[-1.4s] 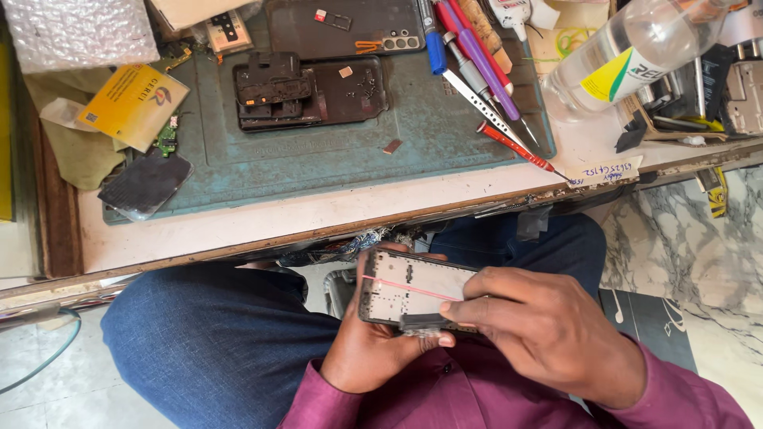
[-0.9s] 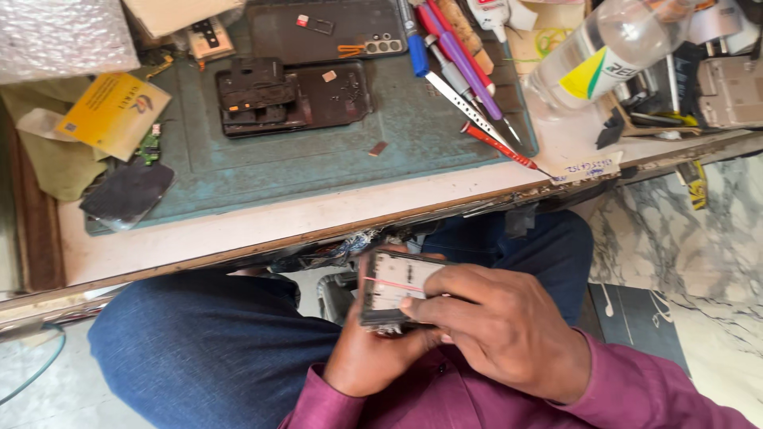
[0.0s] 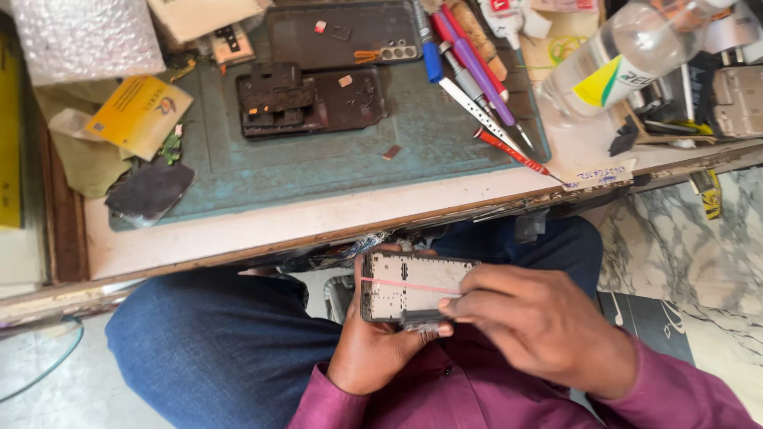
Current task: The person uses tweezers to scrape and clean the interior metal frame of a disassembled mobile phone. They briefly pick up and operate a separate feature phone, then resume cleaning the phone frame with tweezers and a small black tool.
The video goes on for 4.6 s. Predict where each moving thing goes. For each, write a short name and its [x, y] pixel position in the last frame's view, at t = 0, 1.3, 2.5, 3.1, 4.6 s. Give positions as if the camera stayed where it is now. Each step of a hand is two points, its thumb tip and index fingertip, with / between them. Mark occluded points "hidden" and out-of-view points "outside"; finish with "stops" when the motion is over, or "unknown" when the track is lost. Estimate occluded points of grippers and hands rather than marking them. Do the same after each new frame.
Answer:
phone frame with pink rubber band: [427, 291] [412, 299] [393, 292] [403, 288] [424, 292]
small black cleaning brush: [453, 319] [485, 322] [543, 239] [531, 39] [507, 52]
silver metal tweezers: [479, 113] [479, 113] [479, 113] [479, 113] [505, 91]
purple toothbrush: [476, 66] [476, 66] [476, 66] [476, 66] [461, 41]
left hand: [454, 330]/[403, 249] [448, 355]/[388, 255] [422, 327]/[369, 250] [433, 327]/[372, 236] [434, 331]/[394, 234]
right hand: [464, 322]/[442, 307] [510, 325]/[486, 310] [538, 254]/[528, 231] [492, 123]/[519, 62] [534, 118]/[523, 86]

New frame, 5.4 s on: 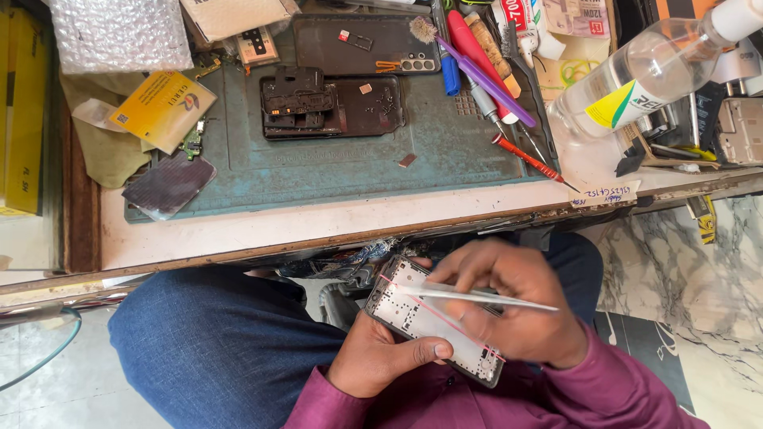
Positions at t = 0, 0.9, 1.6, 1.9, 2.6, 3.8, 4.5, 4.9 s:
silver metal tweezers: [477, 297] [464, 320] [474, 325] [471, 324] [464, 326] [495, 318] [529, 291] [529, 292]
left hand: [446, 349]/[435, 276] [454, 357]/[433, 267] [454, 362]/[435, 271] [455, 365]/[436, 271] [456, 364]/[437, 271] [458, 357]/[435, 275] [459, 371]/[439, 263] [459, 371]/[437, 259]
right hand: [454, 308]/[464, 288] [442, 332]/[444, 311] [455, 333]/[457, 315] [447, 338]/[449, 315] [446, 335]/[451, 316] [467, 323]/[478, 307] [504, 288]/[509, 280] [506, 292]/[509, 280]

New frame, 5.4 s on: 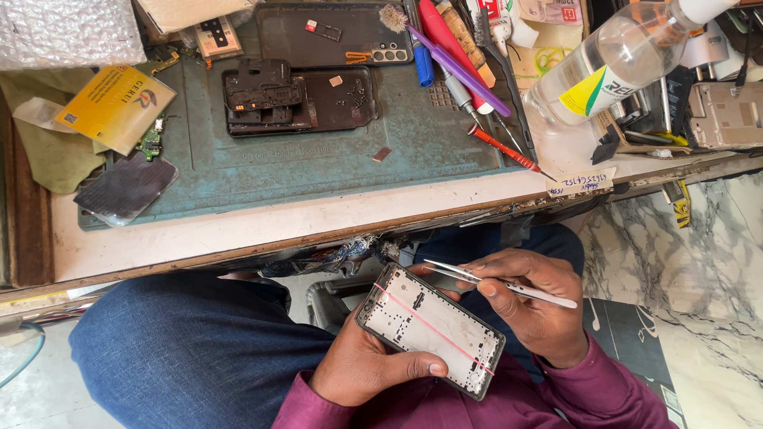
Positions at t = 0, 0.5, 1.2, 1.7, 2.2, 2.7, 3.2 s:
phone frame with pink rubber band: [430, 331] [429, 329] [431, 333] [433, 338] [434, 345] stops
silver metal tweezers: [500, 284] [505, 285] [486, 276] [478, 301] [451, 324] [449, 326] [444, 332]
left hand: [441, 368]/[431, 272] [440, 362]/[429, 281] [438, 366]/[435, 284] [437, 360]/[432, 286] [442, 371]/[441, 302] stops
right hand: [484, 287]/[475, 272] [490, 287]/[483, 273] [465, 286]/[466, 265] [444, 310]/[442, 288] [417, 333]/[413, 313] [412, 336]/[412, 314] [413, 340]/[410, 319]

